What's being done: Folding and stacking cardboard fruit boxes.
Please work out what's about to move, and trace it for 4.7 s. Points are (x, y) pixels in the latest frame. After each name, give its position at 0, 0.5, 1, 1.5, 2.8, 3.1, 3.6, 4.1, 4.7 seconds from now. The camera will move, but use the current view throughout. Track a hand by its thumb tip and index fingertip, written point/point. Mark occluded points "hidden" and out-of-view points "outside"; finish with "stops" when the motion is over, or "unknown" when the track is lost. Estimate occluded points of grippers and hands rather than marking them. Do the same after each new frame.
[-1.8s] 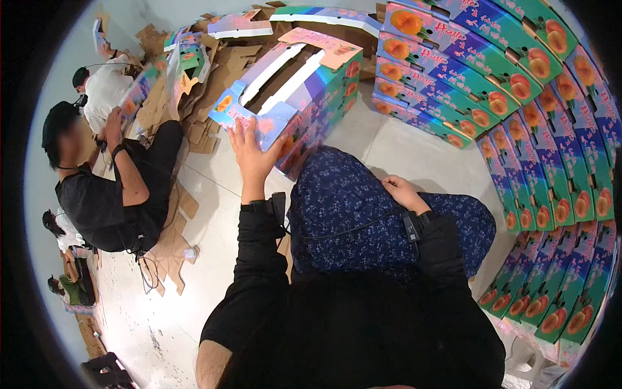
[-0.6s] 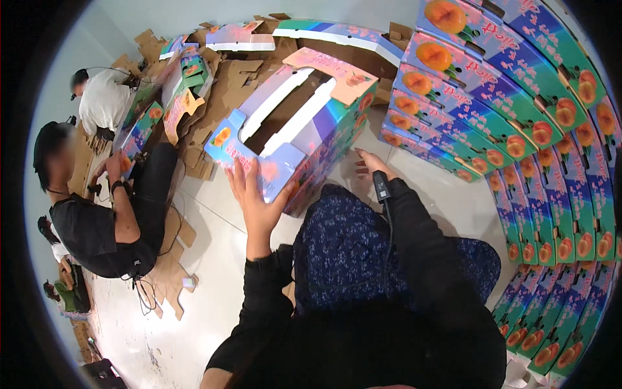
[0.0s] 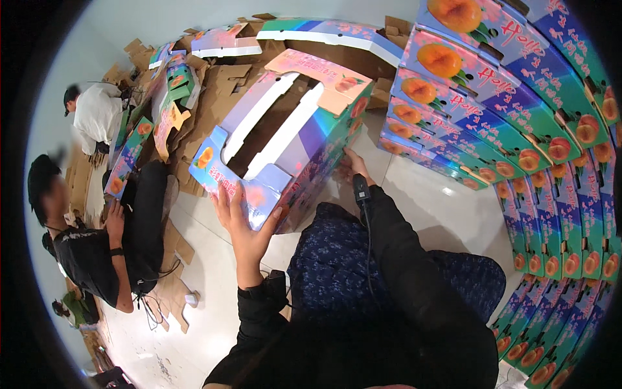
peach-print cardboard fruit box: (280, 126) (303, 118) (312, 113) (301, 113) (318, 101) (329, 110) (318, 131) (321, 136) (324, 138)
peach-print cardboard fruit box: (319, 175) (333, 173) (337, 167) (332, 162) (344, 154) (353, 159) (337, 173) (337, 177) (340, 184)
peach-print cardboard fruit box: (318, 188) (330, 186) (330, 180) (327, 175) (339, 166) (349, 171) (337, 185) (337, 189) (341, 195)
left hand: (275, 211)/(239, 185) (269, 207)/(239, 170) (274, 195)/(250, 157) (266, 190)/(239, 154) (279, 174)/(255, 136) (293, 174)/(273, 137) (299, 186)/(275, 153) (318, 192)/(304, 152) (325, 203)/(311, 159)
right hand: (343, 148)/(339, 153) (361, 152)/(362, 161) (364, 156)/(377, 162) (354, 147)/(380, 139) (431, 109)/(432, 106) (408, 110)/(409, 105) (383, 129)/(409, 130) (361, 173)/(357, 138) (361, 187)/(369, 147)

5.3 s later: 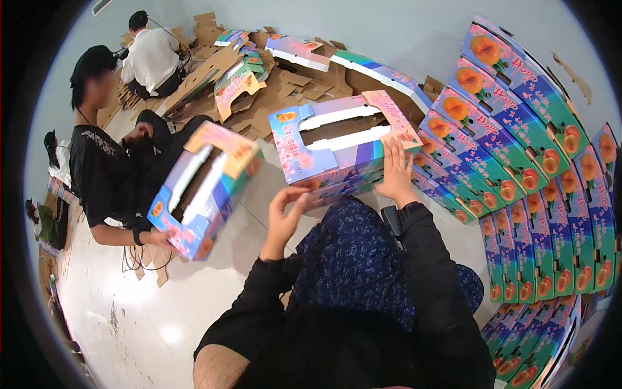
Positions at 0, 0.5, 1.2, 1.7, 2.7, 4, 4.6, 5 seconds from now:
peach-print cardboard fruit box: (204, 190) (232, 215) (229, 204) (218, 193) (349, 220) (374, 218) stops
left hand: (305, 196)/(305, 191) (276, 235)/(251, 207) (268, 217)/(246, 185) (259, 200)/(231, 173) (362, 278)/(382, 242) (292, 263)/(284, 202) (325, 258)/(323, 218) (324, 253)/(318, 212)
right hand: (379, 185)/(388, 141) (390, 175)/(398, 134) (390, 166)/(399, 126) (392, 166)/(401, 126) (448, 211)/(422, 184) (442, 234)/(431, 226) stops

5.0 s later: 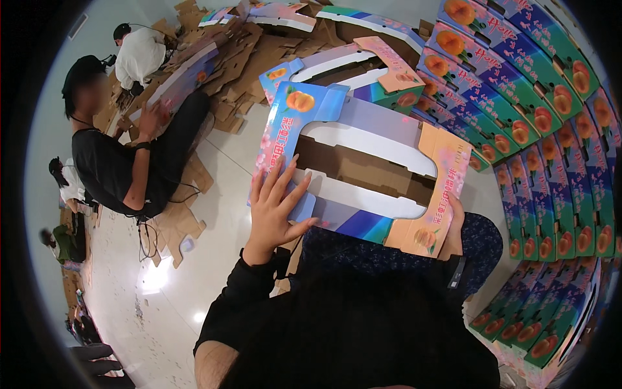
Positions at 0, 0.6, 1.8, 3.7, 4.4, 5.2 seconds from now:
peach-print cardboard fruit box: (362, 172) (367, 174) (364, 171) (388, 161) (542, 224) hidden
left hand: (321, 220)/(308, 179) (313, 152)/(296, 92) (329, 107)/(331, 80) (266, 186)/(276, 162) (444, 186)/(451, 151) (446, 167)/(446, 168)
right hand: (449, 194)/(437, 186) (448, 198)/(450, 179) (445, 189)/(441, 176) (470, 210)/(464, 192) (525, 334)/(531, 317) unknown

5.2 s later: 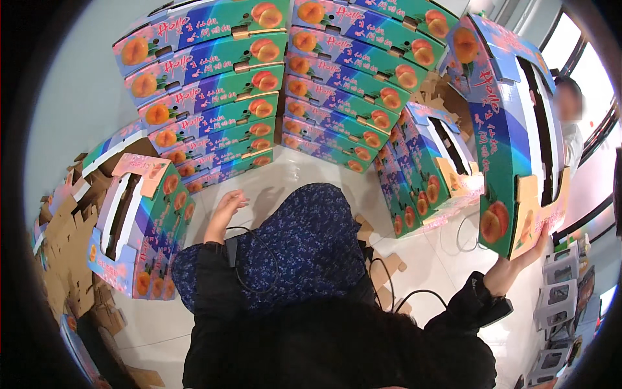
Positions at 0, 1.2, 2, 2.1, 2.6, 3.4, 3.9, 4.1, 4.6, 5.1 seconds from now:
peach-print cardboard fruit box: (131, 222) (131, 222) (129, 220) (131, 222) (129, 251) (172, 228) (330, 164) (400, 128) (495, 150) (482, 149)
peach-print cardboard fruit box: (515, 136) (453, 140) (438, 142) stops
left hand: (238, 195)/(242, 194) (147, 225)/(136, 221) (130, 294)/(132, 287) (131, 294)/(133, 286) (137, 341)/(133, 321) (140, 348)/(122, 318) (200, 239)/(205, 215) (258, 145)/(257, 121) (474, 140)/(436, 88) (470, 211)/(476, 170)
right hand: (543, 224)/(535, 204) (495, 170)/(511, 178) (175, 175)/(178, 158) (163, 169)/(166, 162) (164, 201)/(165, 192) (280, 207)/(262, 178) (451, 217)/(433, 201) (498, 233)/(485, 225) (512, 248)/(512, 233) (503, 195)/(524, 207)

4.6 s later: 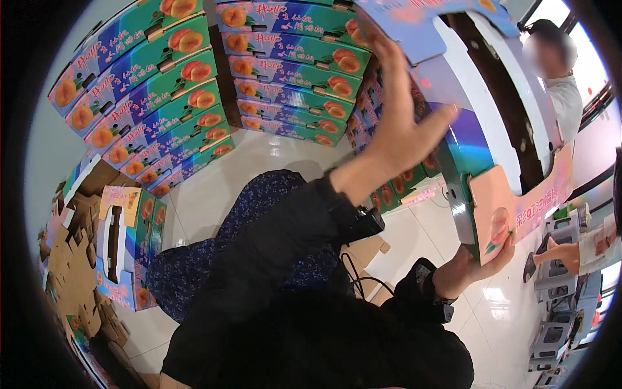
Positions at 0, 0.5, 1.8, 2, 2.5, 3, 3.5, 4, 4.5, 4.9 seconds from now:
peach-print cardboard fruit box: (486, 122) (466, 119) (469, 92) (462, 75) (422, 79) stops
peach-print cardboard fruit box: (122, 245) (122, 245) (122, 245) (122, 245) (122, 245) (122, 245) (122, 245) (119, 245) (114, 254) (104, 261)
left hand: (453, 109)/(391, 39) (453, 202)/(461, 147) (440, 218)/(465, 162) (425, 205)/(446, 159) (401, 196)/(417, 153) (328, 179)/(337, 133) (152, 229)/(138, 215) (149, 269)/(118, 264) (143, 278)/(117, 274) (143, 299)/(111, 293)
right hand: (508, 244)/(509, 224) (498, 183)/(525, 196) (523, 187)/(515, 162) (526, 148)/(521, 139) (503, 97)/(548, 101) (468, 98)/(484, 79) (270, 173)/(258, 154) (262, 198)/(263, 180) (262, 198)/(264, 181) (255, 201)/(254, 177)

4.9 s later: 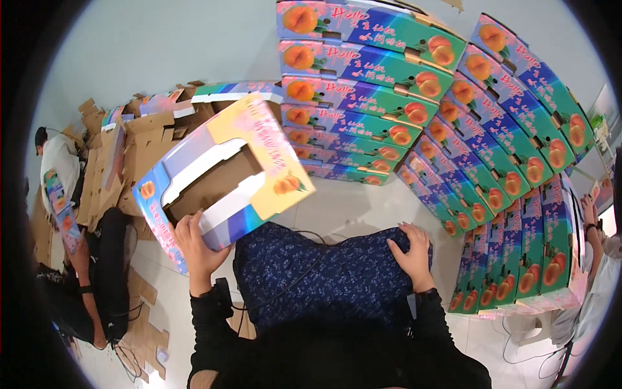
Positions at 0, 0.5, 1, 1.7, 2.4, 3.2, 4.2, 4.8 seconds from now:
peach-print cardboard fruit box: (222, 185) (301, 196) (396, 197) hidden (589, 234) (589, 221) (549, 252) (549, 252)
left hand: (227, 242)/(200, 213) (270, 255)/(262, 224) (336, 249)/(341, 216) (438, 221)/(455, 182) unknown
right hand: (391, 244)/(402, 226) (380, 262)/(398, 214) (458, 288)/(467, 249) unknown

